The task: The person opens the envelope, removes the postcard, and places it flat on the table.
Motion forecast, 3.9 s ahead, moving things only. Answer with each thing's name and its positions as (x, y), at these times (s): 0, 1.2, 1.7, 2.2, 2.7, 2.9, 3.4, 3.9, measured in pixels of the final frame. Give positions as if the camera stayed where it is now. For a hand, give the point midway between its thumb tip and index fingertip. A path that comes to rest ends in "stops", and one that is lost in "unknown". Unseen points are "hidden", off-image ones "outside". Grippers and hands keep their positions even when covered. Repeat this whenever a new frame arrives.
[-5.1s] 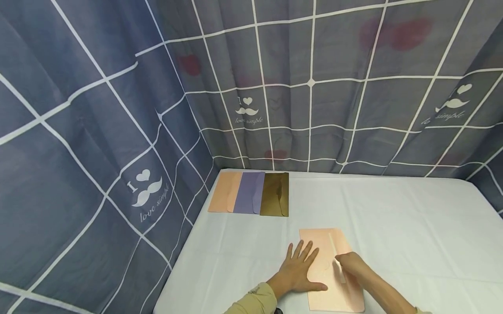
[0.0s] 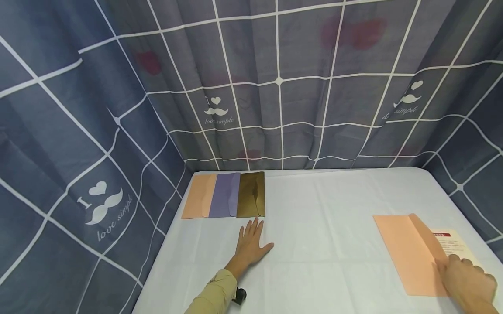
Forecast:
gold envelope: (251, 194) (293, 264) (302, 273) (302, 273) (304, 272) (307, 272) (308, 273) (303, 274)
left hand: (266, 234) (306, 303) (290, 267) (293, 271) (293, 270) unknown
right hand: (451, 267) (388, 255) (363, 265) (305, 277) (319, 271) (332, 272) (319, 267) (312, 262)

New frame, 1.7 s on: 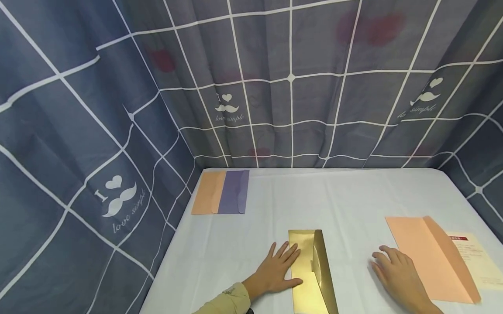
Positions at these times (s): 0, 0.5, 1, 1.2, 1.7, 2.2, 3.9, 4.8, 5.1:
gold envelope: (311, 272) (312, 273) (314, 272) (317, 271) (318, 272) (313, 273) hidden (312, 274) (322, 271)
right hand: (374, 267) (314, 277) (329, 271) (342, 273) (329, 266) (321, 262) unknown

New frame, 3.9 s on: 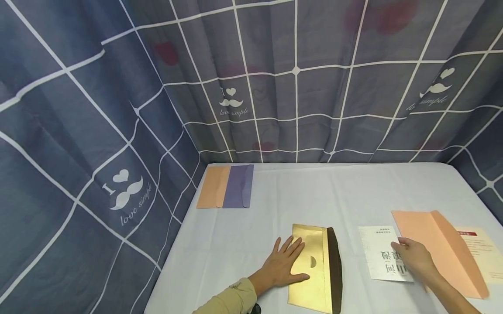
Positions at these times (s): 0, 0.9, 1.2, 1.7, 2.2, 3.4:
gold envelope: hidden (316, 268) (326, 266) (349, 254) stops
purple envelope: (238, 187) (238, 187) (238, 187) (238, 187) (238, 187) (261, 228)

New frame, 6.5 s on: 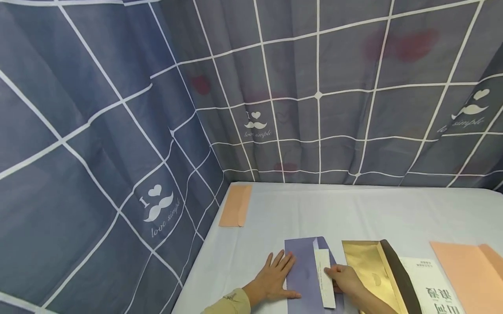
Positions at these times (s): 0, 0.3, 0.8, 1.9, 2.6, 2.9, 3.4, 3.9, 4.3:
purple envelope: (308, 276) (294, 273) (288, 270) stops
white postcard with small text: (325, 278) (337, 266) (333, 272) (332, 281) stops
peach envelope: (236, 205) (236, 205) (236, 205) (237, 228) (245, 226) (280, 222) (320, 243) (326, 245) (327, 245)
left hand: (296, 279) (282, 273) (274, 262) (244, 252) (251, 237) (284, 234) (299, 231) (315, 239) (314, 237)
right hand: (325, 276) (352, 270) (341, 267) (334, 264) (316, 260) (295, 236) (327, 248) (340, 244) (352, 241)

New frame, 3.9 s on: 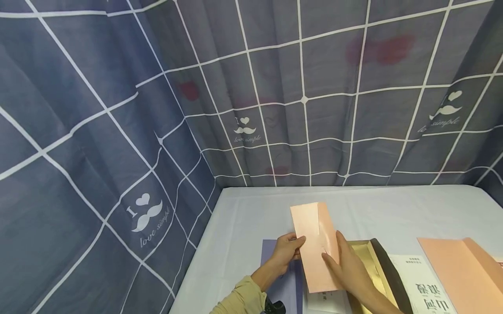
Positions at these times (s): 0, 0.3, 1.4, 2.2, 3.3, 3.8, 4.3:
peach envelope: (317, 246) (317, 246) (326, 243) (314, 230) (289, 214) stops
red postcard: hidden hidden hidden (341, 232) (388, 235) (379, 222) hidden
left hand: (306, 241) (305, 239) (310, 237) (298, 223) (269, 207) (259, 207) unknown
right hand: (331, 245) (342, 241) (338, 241) (351, 235) (406, 240) (396, 225) unknown

